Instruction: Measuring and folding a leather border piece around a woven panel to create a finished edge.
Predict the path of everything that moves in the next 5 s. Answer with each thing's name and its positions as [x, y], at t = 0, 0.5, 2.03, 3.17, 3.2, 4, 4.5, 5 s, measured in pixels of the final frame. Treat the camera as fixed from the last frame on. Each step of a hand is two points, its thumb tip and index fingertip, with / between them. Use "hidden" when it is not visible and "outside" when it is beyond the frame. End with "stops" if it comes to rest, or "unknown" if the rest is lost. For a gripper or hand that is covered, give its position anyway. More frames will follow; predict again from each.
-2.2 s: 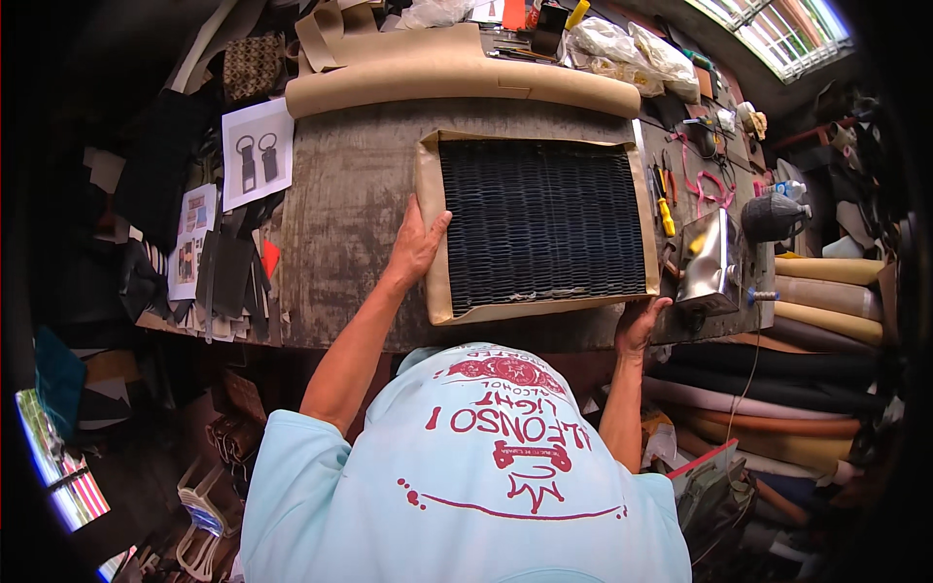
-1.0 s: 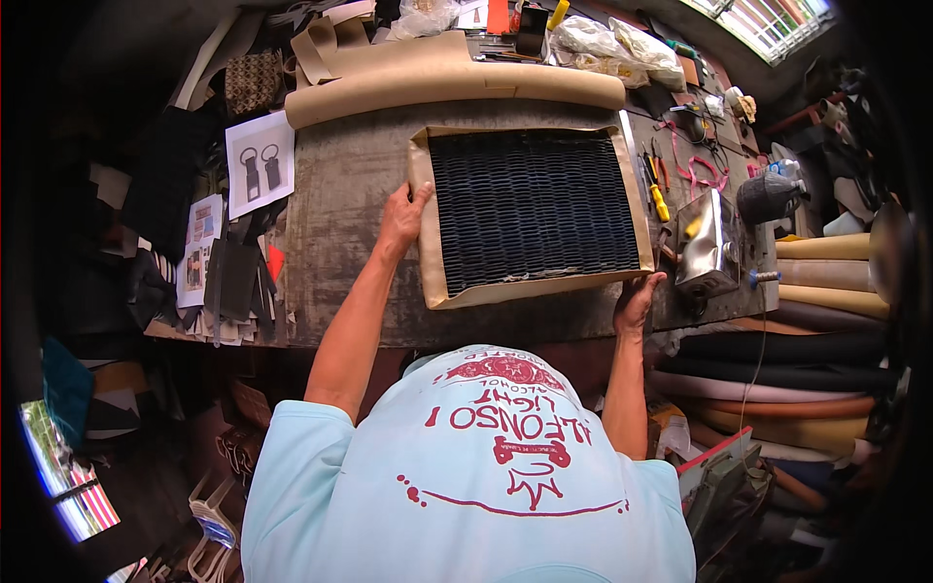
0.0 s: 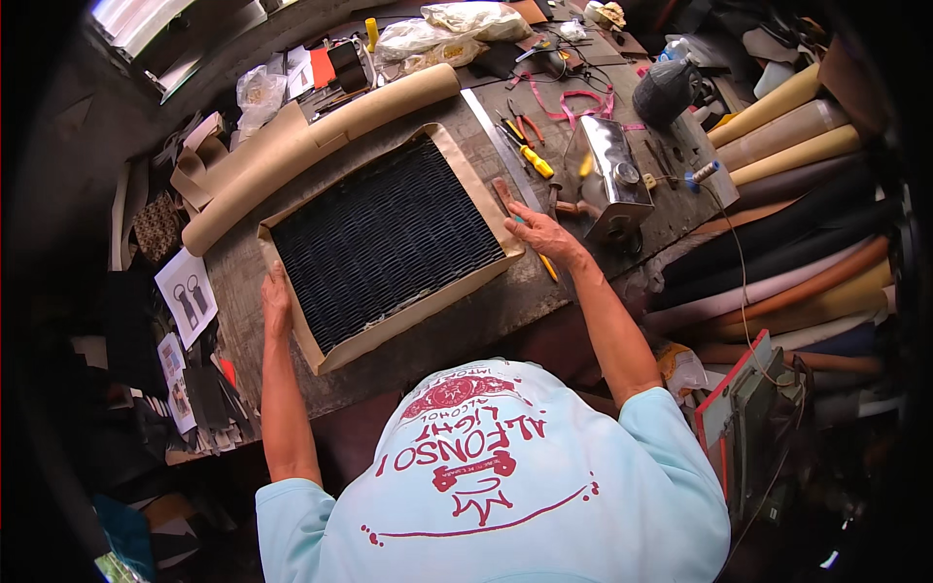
black woven basket with tan leather border: [388, 243] [383, 245] [381, 259] [383, 248] [383, 247] [381, 255] [385, 258] [367, 309]
left hand: [274, 261]/[289, 271] [267, 270]/[279, 286] [264, 270]/[284, 276] [256, 275]/[271, 283] [257, 275]/[271, 283] [262, 285]/[270, 293] [254, 299]/[265, 305] [249, 307]/[263, 309]
right hand: [506, 224]/[511, 205] [454, 184]/[476, 160] [524, 250]/[532, 223] [485, 228]/[480, 209] [485, 228]/[479, 209] [446, 189]/[452, 165] [441, 195]/[447, 159] [464, 106]/[450, 107]

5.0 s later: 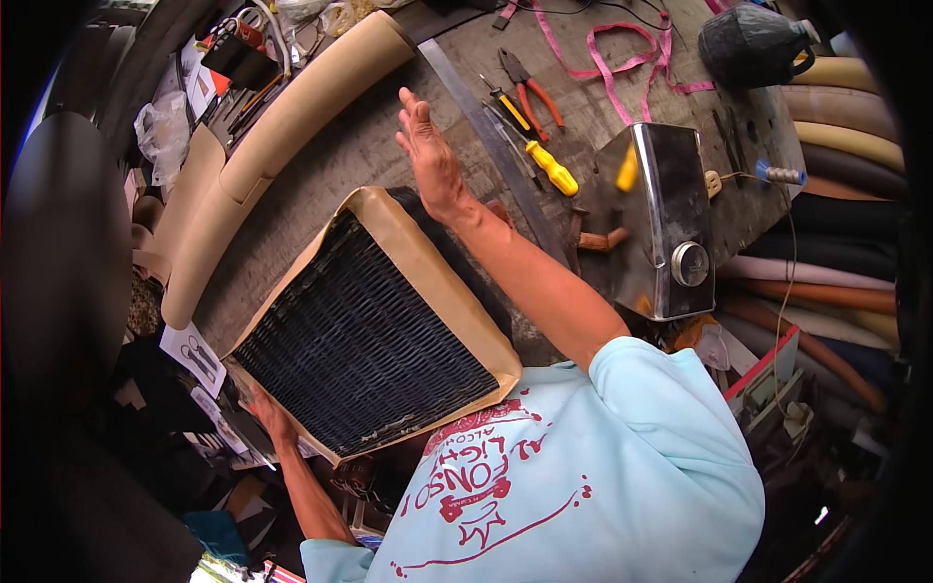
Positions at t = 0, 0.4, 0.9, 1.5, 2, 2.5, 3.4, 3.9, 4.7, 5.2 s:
black woven basket with tan leather border: [367, 335] [366, 338] [365, 331] [362, 325] [344, 303] [350, 291] [366, 306] [381, 275] [352, 285] [248, 432]
left hand: [254, 387]/[266, 370] [253, 393]/[265, 376] [249, 385]/[264, 367] [248, 375]/[267, 357] [239, 377]/[254, 355] [243, 372]/[257, 349] [297, 407]/[310, 371] [322, 371]/[327, 346] [268, 369]/[267, 339] [193, 434]/[185, 387]
right hand: [418, 115]/[403, 93] [381, 133]/[383, 101] [448, 223]/[447, 201] [491, 263]/[491, 248] [507, 250]/[506, 227] [494, 250]/[495, 219] [540, 212]/[508, 219] [542, 237]/[531, 215] [542, 194]/[513, 202] unknown

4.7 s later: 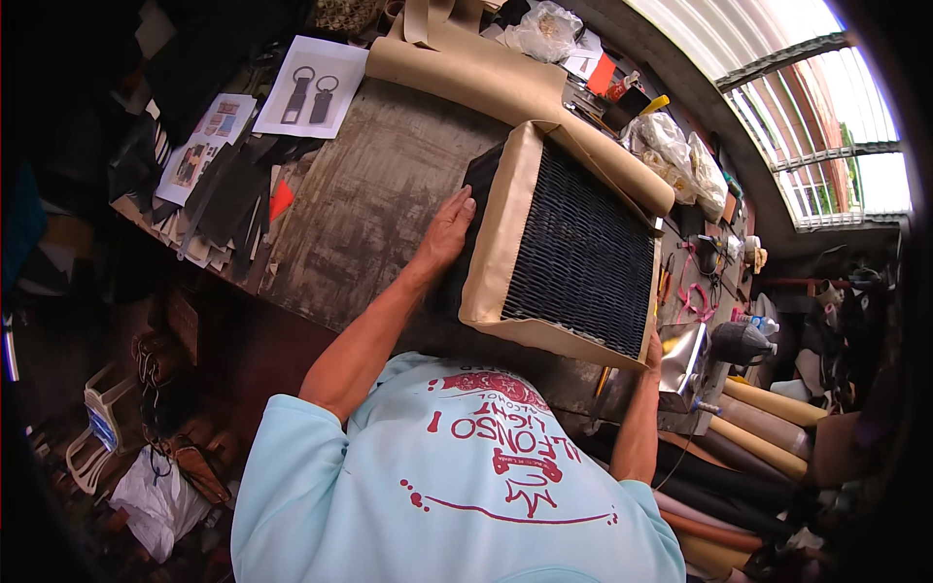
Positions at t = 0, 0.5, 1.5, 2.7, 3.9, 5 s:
black woven basket with tan leather border: [569, 251] [580, 225] [592, 226] [526, 276] [520, 274] [528, 280]
left hand: [472, 203]/[469, 189] [549, 146]/[521, 120] [568, 103]/[563, 91] [430, 230]/[420, 218] [434, 211]/[418, 223] [438, 230]/[419, 223]

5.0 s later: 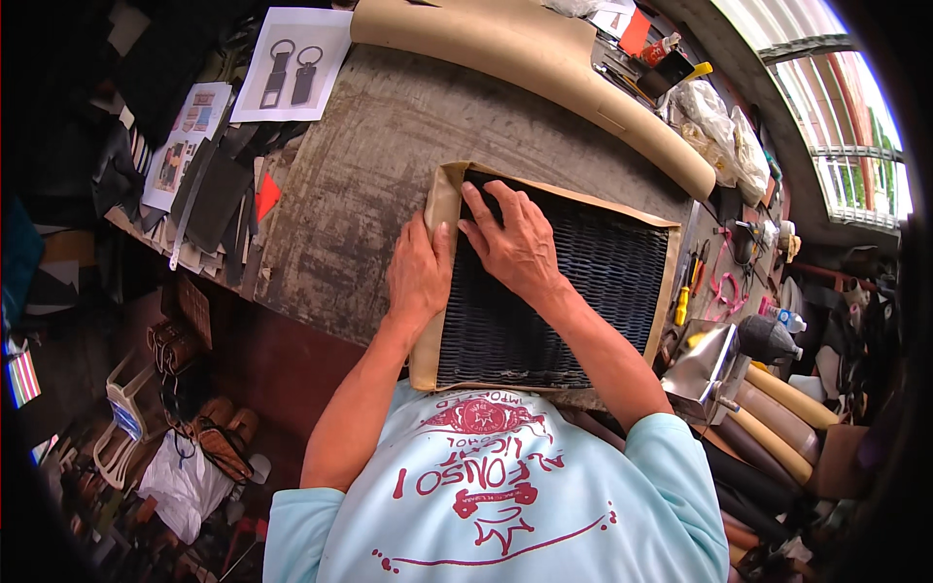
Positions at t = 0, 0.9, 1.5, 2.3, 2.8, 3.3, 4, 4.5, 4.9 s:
black woven basket with tan leather border: [551, 289] [548, 279] [400, 246] [329, 183] hidden hidden hidden hidden hidden
round metal can lid: [717, 389] [717, 389] [717, 389] [717, 389] [717, 389] [717, 389] [717, 389] [715, 381] [651, 412]
left hand: [446, 225]/[425, 211] [418, 193]/[427, 202] [248, 292]/[265, 273] [230, 284]/[247, 284] unknown
right hand: [468, 223]/[473, 189] [647, 380]/[635, 348] [614, 240]/[582, 201] [606, 428]/[595, 423] [642, 420]/[626, 409] [642, 419]/[624, 407] [636, 421]/[629, 416] [710, 373]/[724, 366] [648, 397]/[658, 405]

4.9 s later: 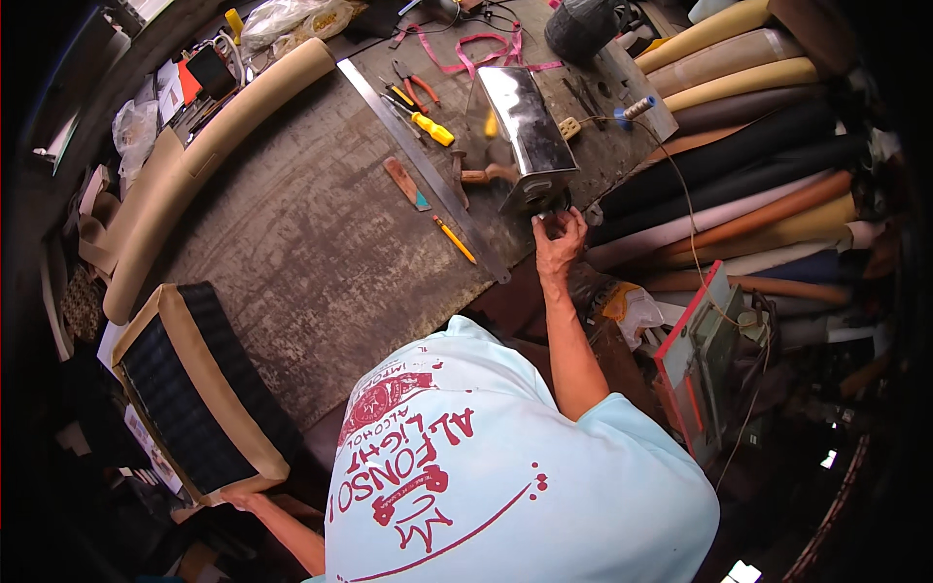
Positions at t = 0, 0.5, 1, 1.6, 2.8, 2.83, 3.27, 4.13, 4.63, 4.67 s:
right hand: [535, 218]/[558, 209] [527, 207]/[552, 197] [543, 203]/[553, 165] [436, 281]/[427, 250] [439, 258]/[452, 229] [436, 258]/[448, 229] [358, 344]/[352, 309] [360, 307]/[356, 275] stops

